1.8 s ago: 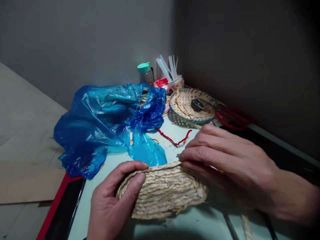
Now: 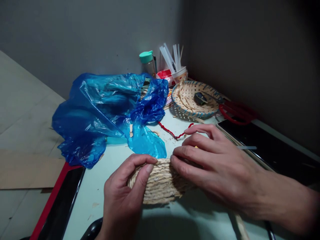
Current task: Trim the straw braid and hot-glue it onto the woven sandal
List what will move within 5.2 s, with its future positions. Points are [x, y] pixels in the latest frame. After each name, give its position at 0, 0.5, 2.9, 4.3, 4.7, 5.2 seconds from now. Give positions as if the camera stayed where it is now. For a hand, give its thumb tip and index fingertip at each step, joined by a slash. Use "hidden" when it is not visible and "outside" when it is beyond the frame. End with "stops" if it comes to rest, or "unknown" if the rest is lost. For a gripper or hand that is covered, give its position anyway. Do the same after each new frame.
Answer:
woven straw sandal sole: [162, 181] [158, 166] [163, 187] [156, 147] [153, 153] [161, 159]
straw braid strand: [241, 227] [246, 220] hidden hidden hidden hidden
left hand: [148, 163]/[155, 164] [138, 157]/[143, 150] [149, 192]/[160, 185] [152, 160]/[158, 142] [137, 147]/[154, 145] [148, 149]/[163, 150]
right hand: [181, 163]/[171, 165] [188, 148]/[178, 120] [184, 197]/[168, 198] [186, 137]/[183, 133] [177, 156]/[174, 152] [186, 147]/[169, 144]

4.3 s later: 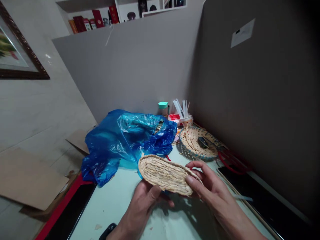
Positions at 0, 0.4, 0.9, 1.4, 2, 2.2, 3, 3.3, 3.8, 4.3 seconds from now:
woven straw sandal sole: [166, 175] [163, 179] [169, 187] [165, 197] [167, 208] [164, 205] [157, 192] [148, 178] [158, 175] [177, 179]
straw braid strand: hidden hidden hidden [199, 237] outside outside [185, 222] [184, 212] [195, 186] [242, 226]
left hand: [164, 183]/[167, 172] [153, 172]/[164, 174] [159, 176]/[170, 180] [158, 181]/[159, 179] [166, 189]/[165, 184] [162, 186]/[162, 182] [157, 177]/[158, 176] [147, 170]/[148, 167] [162, 182]/[155, 165] [140, 165]/[134, 162]
right hand: [187, 171]/[186, 169] [181, 185]/[178, 183] [187, 178]/[175, 176] [184, 183]/[183, 185] [192, 201]/[176, 170] [190, 214]/[177, 175] [188, 206]/[169, 186] [188, 194]/[179, 182] [175, 190]/[180, 192] [200, 167]/[206, 176]

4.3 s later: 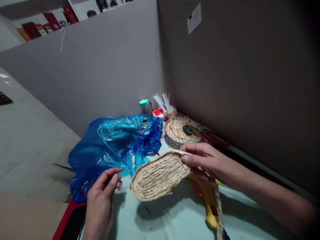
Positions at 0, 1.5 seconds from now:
woven straw sandal sole: [160, 176] [147, 204]
straw braid strand: [218, 203] [154, 196]
left hand: [124, 172]/[121, 171] [137, 192]/[142, 178]
right hand: [177, 158]/[186, 165] [173, 205]/[172, 216]

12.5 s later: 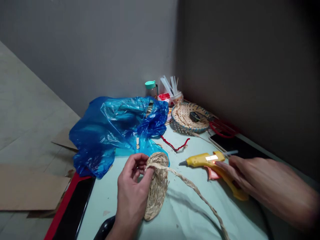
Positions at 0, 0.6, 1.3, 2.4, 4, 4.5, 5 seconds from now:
woven straw sandal sole: [156, 187] [163, 186] [167, 188] [166, 186] [166, 185] [162, 191] [161, 197]
straw braid strand: [195, 189] [172, 163] [175, 163] [174, 166] [173, 168] [172, 169] [185, 188]
left hand: [153, 164]/[149, 160] [158, 171]/[157, 166] [163, 171]/[161, 167] [157, 174]/[155, 167] unknown

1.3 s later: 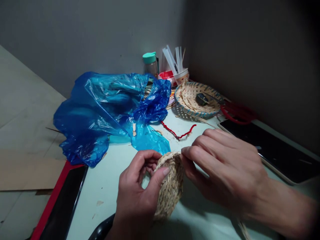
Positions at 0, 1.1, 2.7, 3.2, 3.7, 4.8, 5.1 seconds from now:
woven straw sandal sole: [169, 185] [169, 183] [170, 187] [163, 192] [161, 196] [182, 204] [176, 200]
straw braid strand: [180, 155] [179, 158] [179, 164] [176, 164] [192, 187] [190, 172] [183, 171]
left hand: [164, 164]/[161, 160] [157, 167]/[154, 159] unknown
right hand: [182, 154]/[187, 162] [187, 161]/[184, 169] [181, 169]/[178, 166] [189, 163]/[185, 149] [193, 143]/[190, 149] [178, 169]/[169, 149] [189, 176]/[193, 183]

